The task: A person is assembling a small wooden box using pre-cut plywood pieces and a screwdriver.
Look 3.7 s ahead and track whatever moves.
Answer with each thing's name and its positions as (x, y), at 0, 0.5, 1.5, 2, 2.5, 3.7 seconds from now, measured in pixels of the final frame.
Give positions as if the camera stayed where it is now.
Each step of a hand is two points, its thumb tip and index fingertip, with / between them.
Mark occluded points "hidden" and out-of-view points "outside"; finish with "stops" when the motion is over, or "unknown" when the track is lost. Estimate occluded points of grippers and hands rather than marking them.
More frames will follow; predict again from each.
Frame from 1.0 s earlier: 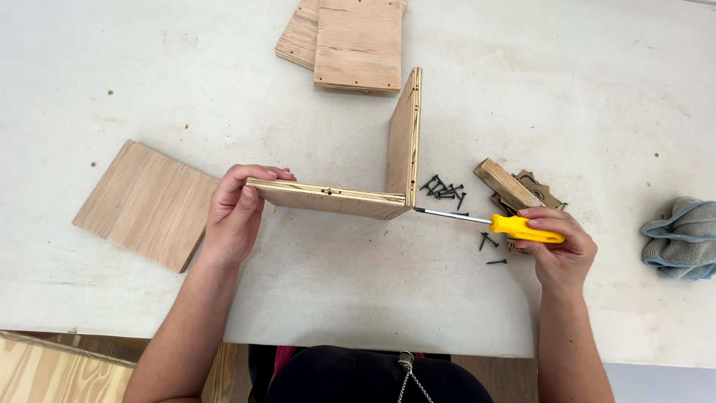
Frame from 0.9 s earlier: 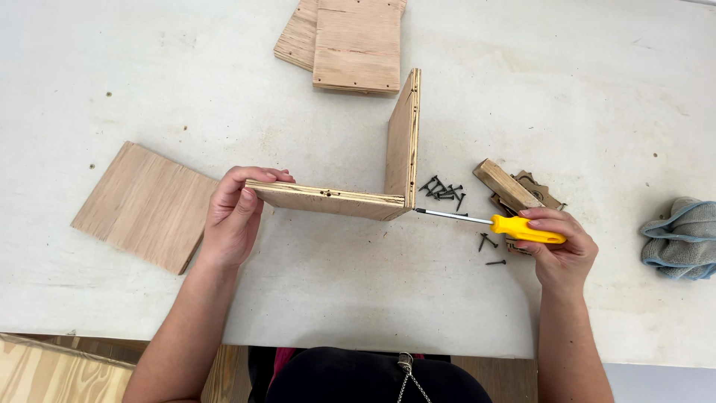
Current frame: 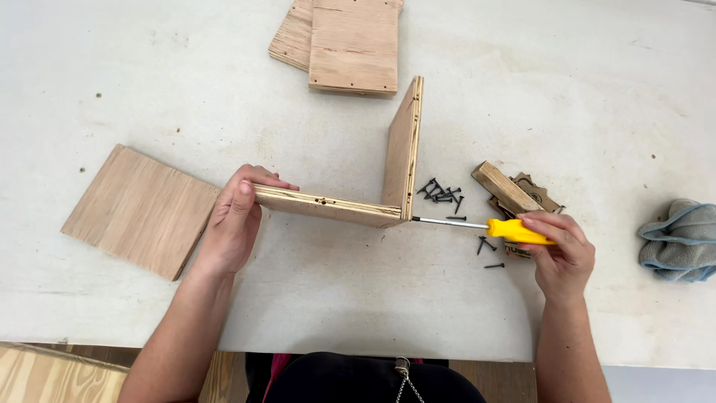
yellow-handled screwdriver: (499, 228) (499, 236) (503, 245) (503, 247) (500, 245) (553, 207)
L-shaped plywood assembly: (371, 213) (371, 211) (371, 224) (373, 225) (374, 222) (380, 229)
left hand: (246, 182)/(282, 187) (279, 196)/(279, 193) (294, 224)/(301, 201) (296, 223)/(303, 205) (297, 221)/(301, 202) (326, 238)/(308, 194)
right hand: (523, 237)/(527, 223) (520, 253)/(528, 237) (518, 263)/(541, 243) (515, 265)/(533, 244) (526, 250)/(513, 239) (555, 224)/(578, 215)

